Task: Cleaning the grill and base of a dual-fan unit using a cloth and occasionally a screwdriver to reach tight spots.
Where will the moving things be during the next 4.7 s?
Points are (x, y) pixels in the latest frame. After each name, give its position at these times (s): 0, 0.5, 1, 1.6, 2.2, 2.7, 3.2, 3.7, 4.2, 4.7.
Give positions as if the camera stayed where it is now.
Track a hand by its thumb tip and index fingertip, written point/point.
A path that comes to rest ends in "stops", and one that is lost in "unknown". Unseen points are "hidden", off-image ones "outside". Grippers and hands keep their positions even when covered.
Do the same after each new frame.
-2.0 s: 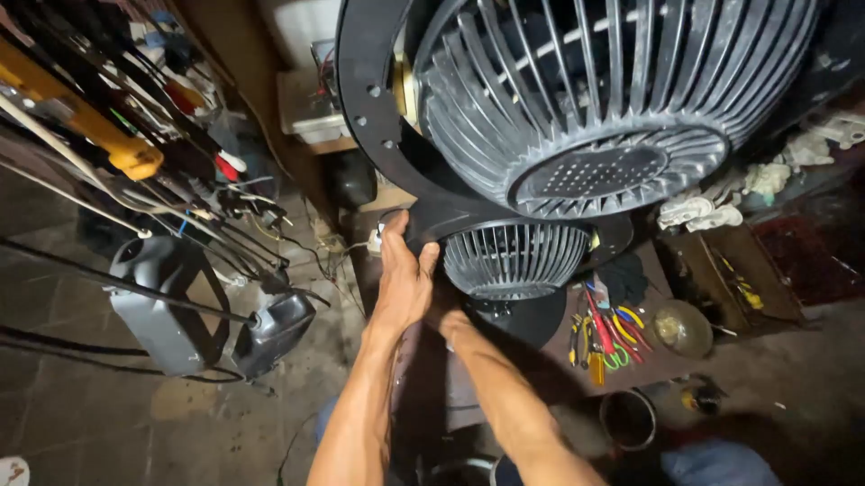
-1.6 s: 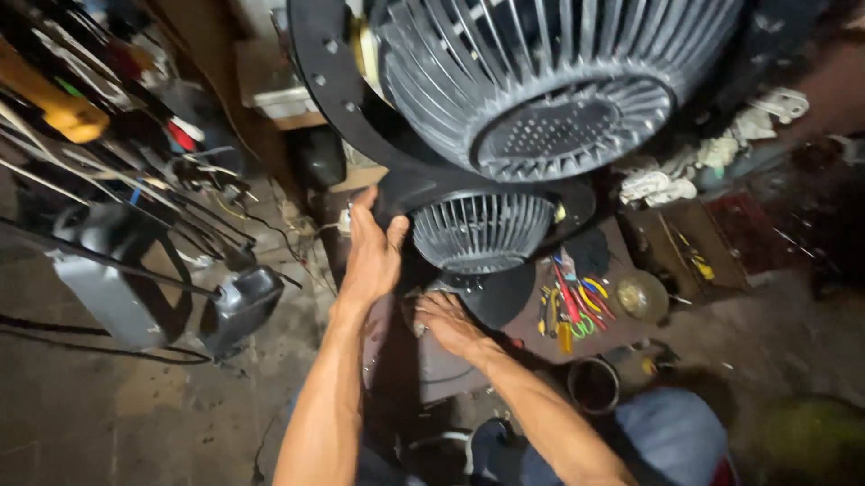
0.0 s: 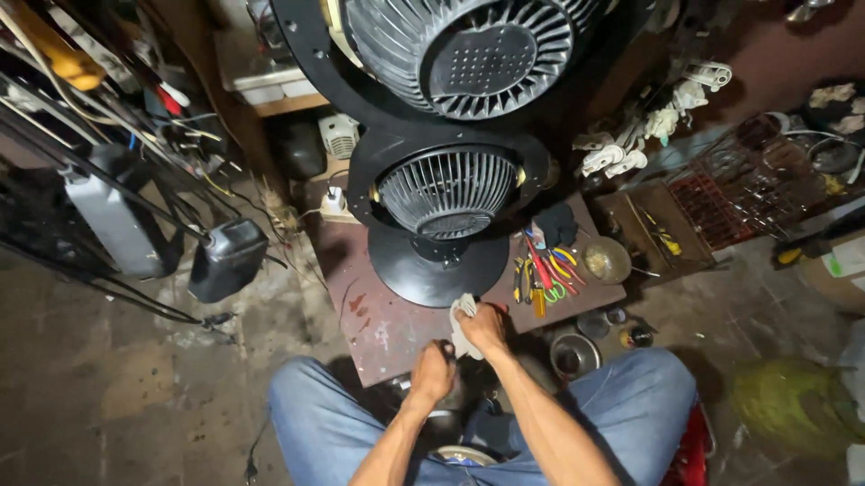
light grey cloth: (464, 325) (470, 348) (464, 369) (454, 362) (453, 322) (454, 381) (488, 411) (521, 405) (501, 408) (545, 406)
black power cord with plug: (449, 348) (454, 342) (449, 372) (439, 392) (444, 379) (448, 398) (472, 343) (450, 357) (450, 397) (384, 335)
left hand: (444, 345)/(444, 348) (453, 340)/(454, 347) (435, 363)/(449, 394) (432, 414)/(432, 419) (436, 415)/(435, 428) (442, 417)/(446, 422) (461, 339)/(471, 341) (398, 303)/(402, 315) (429, 339)/(414, 367) (293, 268)/(305, 295)
right hand: (456, 312)/(467, 315) (461, 331)/(458, 335) (461, 346)/(453, 350) (447, 340)/(442, 346) (453, 310)/(461, 308) (445, 368)/(444, 374) (482, 393)/(472, 393) (525, 385)/(517, 392) (504, 414)/(491, 404) (545, 402)/(536, 399)

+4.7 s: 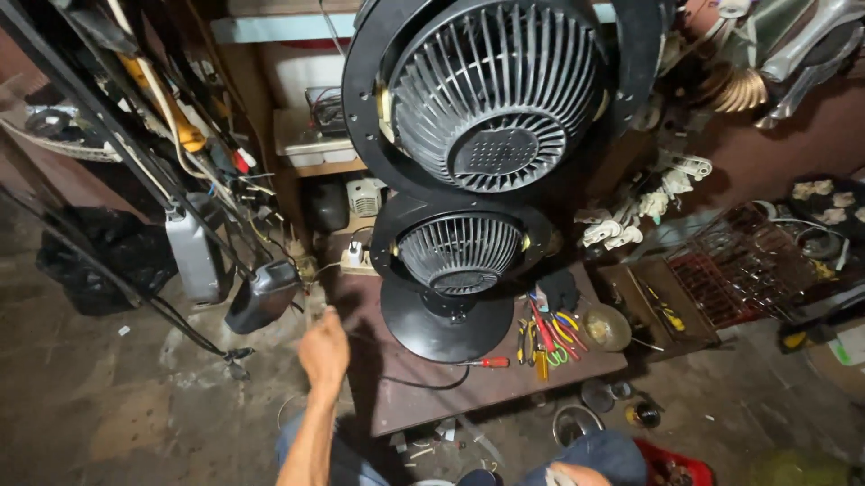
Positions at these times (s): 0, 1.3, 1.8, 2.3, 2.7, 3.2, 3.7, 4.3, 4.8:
light grey cloth: (558, 477) (449, 410) (444, 458) (527, 392) (424, 427) (480, 399) (514, 395) (495, 431) (489, 433)
black power cord with plug: (406, 382) (353, 405) (259, 407) (333, 437) (381, 457) (387, 482) (456, 430) (459, 444) (459, 443)
left hand: (330, 312)/(336, 338) (254, 400)/(262, 383) (407, 460)/outside unknown
right hand: (558, 472)/(549, 468) (445, 417)/(449, 392) (448, 459)/(458, 458) (528, 397)/(531, 387) (446, 435)/(441, 429) (505, 374)/(492, 360) (525, 374)/(511, 369) (511, 376)/(493, 380) (490, 405)/(480, 405)

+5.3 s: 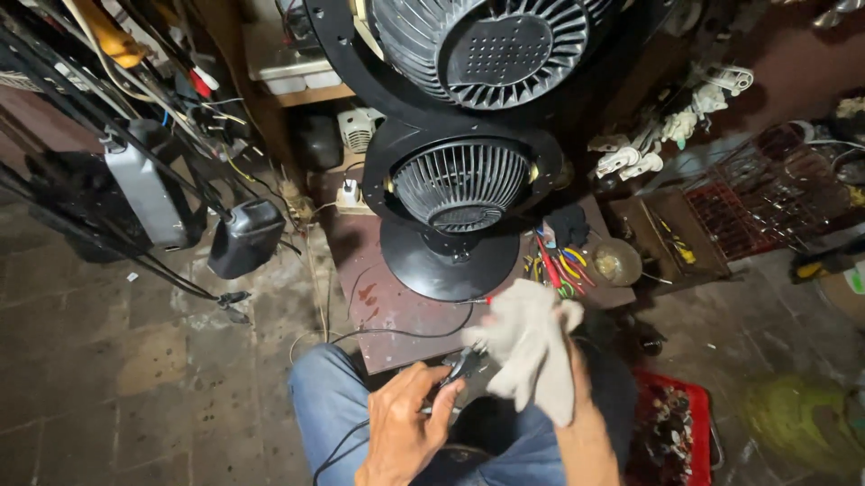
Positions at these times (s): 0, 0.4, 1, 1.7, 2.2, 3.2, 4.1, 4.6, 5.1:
light grey cloth: (530, 346) (484, 380) (483, 376) (514, 364) (514, 374) (524, 394) (558, 386) (544, 378) (517, 354)
black power cord with plug: (456, 369) (450, 373) (444, 337) (479, 364) (469, 354) (484, 355) (500, 360) (502, 366) (497, 371)
left hand: (458, 387)/(449, 376) (460, 392)/(456, 369) (422, 349)/(447, 376) (467, 381)/(474, 376) (466, 371)/(464, 358) (474, 378)/(466, 364) (486, 381)/(481, 380) (488, 390)/(491, 379) (489, 378)/(494, 372)
right hand: (540, 326)/(512, 317) (495, 332)/(486, 337) (512, 358)/(475, 344) (504, 360)/(497, 341) (498, 376)/(511, 336) (549, 366)/(514, 335) (593, 361)/(558, 327) (530, 365)/(520, 348) (507, 355)/(506, 335)

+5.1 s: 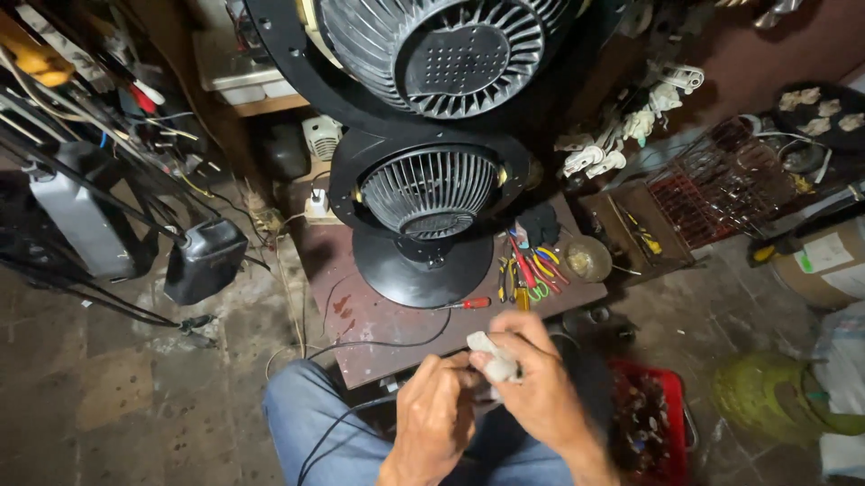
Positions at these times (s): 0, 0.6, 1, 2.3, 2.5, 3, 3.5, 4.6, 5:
light grey cloth: (495, 359) (471, 337) (503, 356) (371, 144) (461, 173) (310, 173) (493, 264) (488, 214) (496, 224)
black power cord with plug: (476, 378) (369, 340) (370, 341) (361, 280) stops
black dual-fan unit: (432, 132) (432, 132) (432, 132) (440, 102) (433, 102) (439, 97) (434, 112) (442, 122) (442, 126)
left hand: (467, 387)/(472, 381) (448, 353)/(453, 363) (452, 391)/(444, 386) outside outside outside (268, 68)/(276, 39) (422, 203)/(351, 110) (423, 176)/(355, 117)
right hand: (485, 361)/(483, 341) (470, 337)/(473, 317) (543, 314)/(524, 311) (382, 151)/(394, 98) (490, 134)/(500, 113) (317, 76)/(333, 42) (512, 249)/(530, 228) (472, 203)/(531, 118) (468, 179)/(528, 122)

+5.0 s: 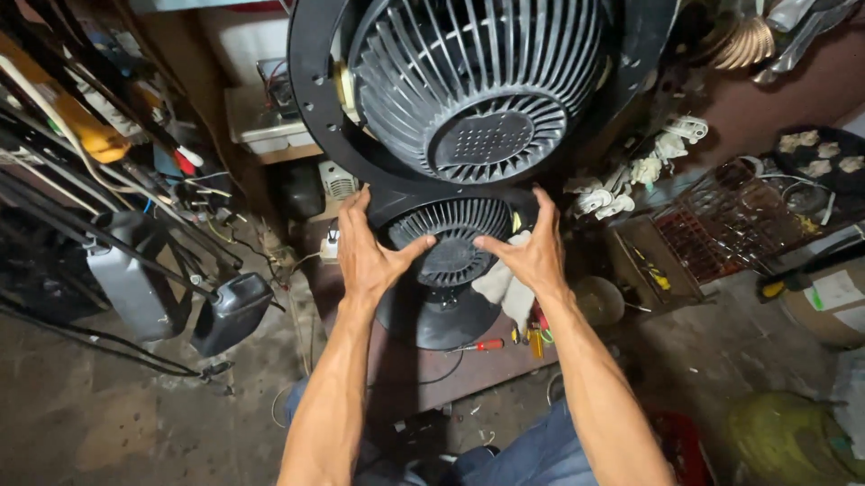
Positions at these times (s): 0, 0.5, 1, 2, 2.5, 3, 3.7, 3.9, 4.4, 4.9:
light grey cloth: (506, 286) (501, 296) (468, 442) (504, 381) (517, 478) (526, 458) (508, 447) (506, 445) (507, 445) (493, 431)
black dual-fan unit: (451, 190) (448, 189) (449, 189) (450, 194) (481, 205) (477, 220) (476, 215) (476, 214) (490, 206) (494, 198)
left hand: (435, 243)/(371, 189) (427, 262)/(355, 208) (419, 369)/(407, 364) (422, 268)/(347, 235) (407, 277)/(395, 225) (389, 280)/(392, 256) (384, 281)/(382, 251) (385, 280)/(378, 246) (395, 275)/(390, 242) (484, 435)/(480, 393)
right hand: (478, 243)/(535, 189) (506, 269)/(547, 243) (475, 408)/(478, 389) (511, 342)/(528, 327) (515, 448)/(519, 434) (522, 436)/(524, 424) (508, 432)/(510, 421) (505, 429)/(508, 420) (504, 422)/(505, 413) (503, 432)/(493, 402)

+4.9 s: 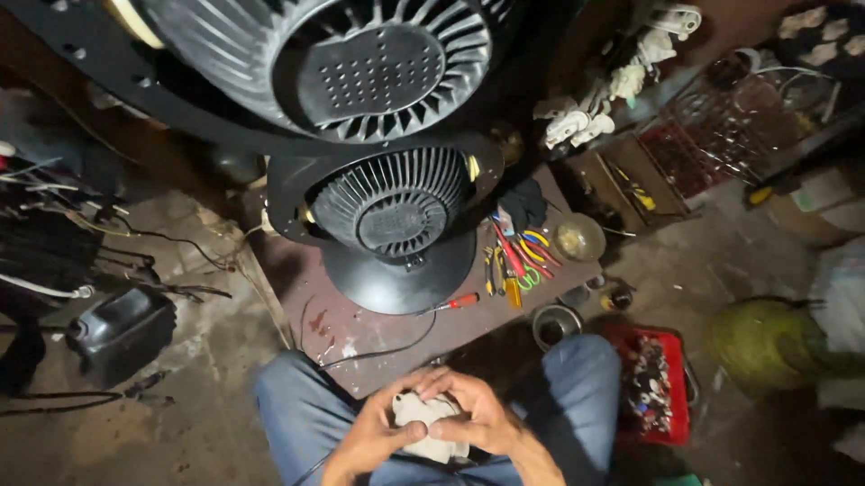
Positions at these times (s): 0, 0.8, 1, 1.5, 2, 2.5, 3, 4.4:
light grey cloth: (430, 421) (399, 411) (325, 387) (410, 447) (470, 419) (445, 406) (448, 399) (433, 412)
red-handled screwdriver: (457, 302) (465, 331) (475, 359) (512, 346) (553, 332) hidden hidden hidden
left hand: (422, 424)/(423, 376) (376, 410)/(388, 405) (387, 439)/(370, 429) (326, 399)/(393, 364) (417, 448)/(428, 406) (391, 390)/(396, 374) (343, 381)/(335, 356) (406, 414)/(382, 410)
right hand: (438, 423)/(428, 391) (475, 340)/(478, 331) (472, 370)/(466, 358) (467, 367)/(484, 332) (540, 367)/(530, 343) (521, 369)/(474, 384) (529, 388)/(531, 382) (447, 417)/(471, 413)

